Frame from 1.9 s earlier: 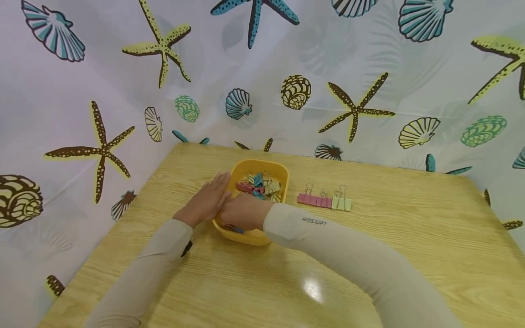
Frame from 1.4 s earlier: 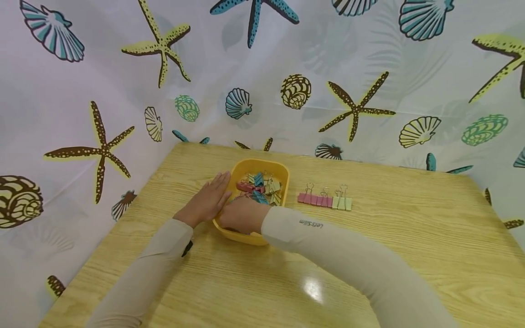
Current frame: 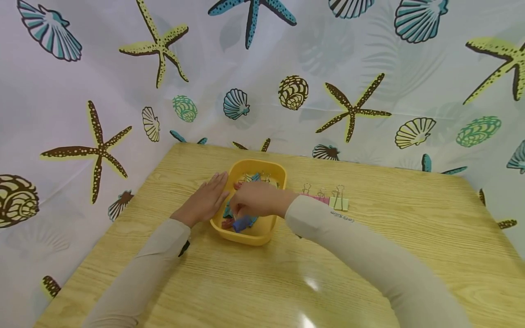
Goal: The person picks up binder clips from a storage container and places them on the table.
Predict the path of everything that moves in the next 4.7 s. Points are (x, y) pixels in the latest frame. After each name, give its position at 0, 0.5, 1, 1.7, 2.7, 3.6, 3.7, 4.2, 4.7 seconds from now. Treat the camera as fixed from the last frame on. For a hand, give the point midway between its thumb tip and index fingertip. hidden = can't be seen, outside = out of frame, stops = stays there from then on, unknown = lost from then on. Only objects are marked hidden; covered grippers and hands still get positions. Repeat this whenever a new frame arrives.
dark blue binder clip: (243, 223) (255, 209) (295, 186) (350, 187) (359, 207) stops
right hand: (240, 215) (255, 198) (294, 176) (350, 177) (353, 193) stops

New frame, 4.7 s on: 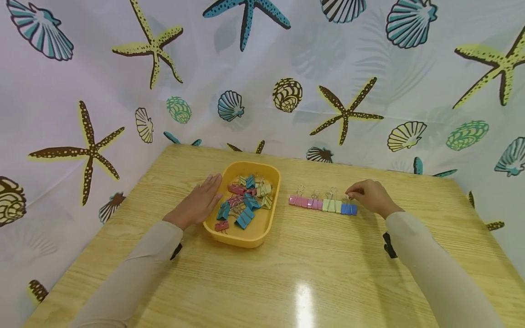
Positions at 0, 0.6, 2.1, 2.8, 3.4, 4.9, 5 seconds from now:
right hand: (345, 193) (344, 184) (235, 188) (233, 202) (238, 207) (239, 205) (241, 203)

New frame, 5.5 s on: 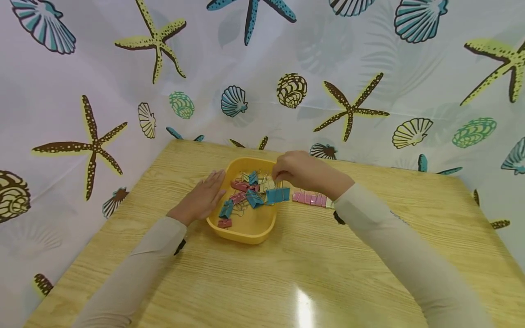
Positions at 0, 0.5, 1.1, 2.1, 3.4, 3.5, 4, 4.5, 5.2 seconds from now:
large teal binder clip: (278, 195) (334, 185) (381, 203) (372, 209) stops
right hand: (275, 180) (335, 171) (376, 186) (367, 190) (366, 186) (367, 185) (341, 176) (286, 172) (251, 183)

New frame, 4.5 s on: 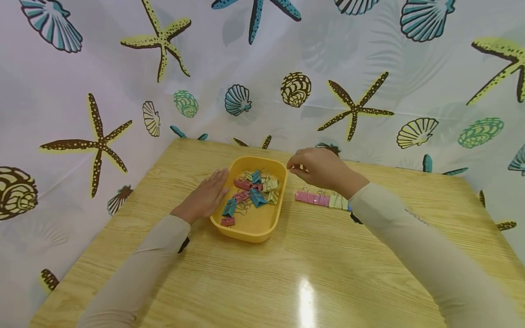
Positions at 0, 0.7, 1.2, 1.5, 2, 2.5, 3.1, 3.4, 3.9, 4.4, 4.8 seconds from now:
right hand: (290, 171) (255, 182) (247, 189) (246, 191) (247, 190) (245, 192) (243, 190) (249, 193) (255, 193) (257, 192) (250, 193)

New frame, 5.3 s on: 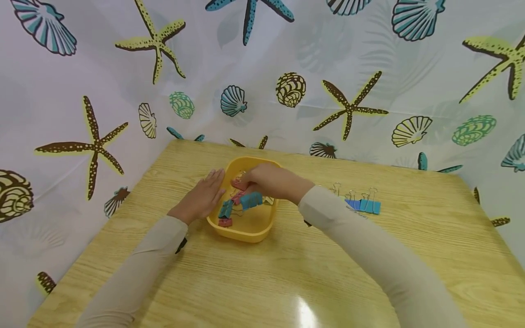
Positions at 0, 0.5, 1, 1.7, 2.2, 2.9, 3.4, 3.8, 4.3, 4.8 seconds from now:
large teal binder clip: (251, 200) (264, 191) (302, 181) (366, 183) (397, 198) (396, 212) (391, 211) stops
right hand: (248, 192) (263, 181) (302, 170) (367, 171) (397, 183) (394, 194) (386, 193) stops

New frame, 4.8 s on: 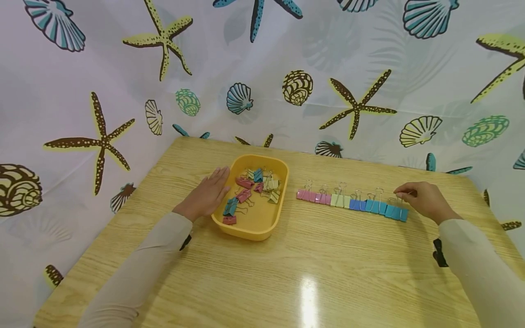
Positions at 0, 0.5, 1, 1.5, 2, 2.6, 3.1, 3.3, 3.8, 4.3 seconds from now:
right hand: (390, 192) (391, 189) (384, 182) (343, 172) (305, 161) (276, 163) (265, 177) (263, 184) (267, 191) (269, 190)

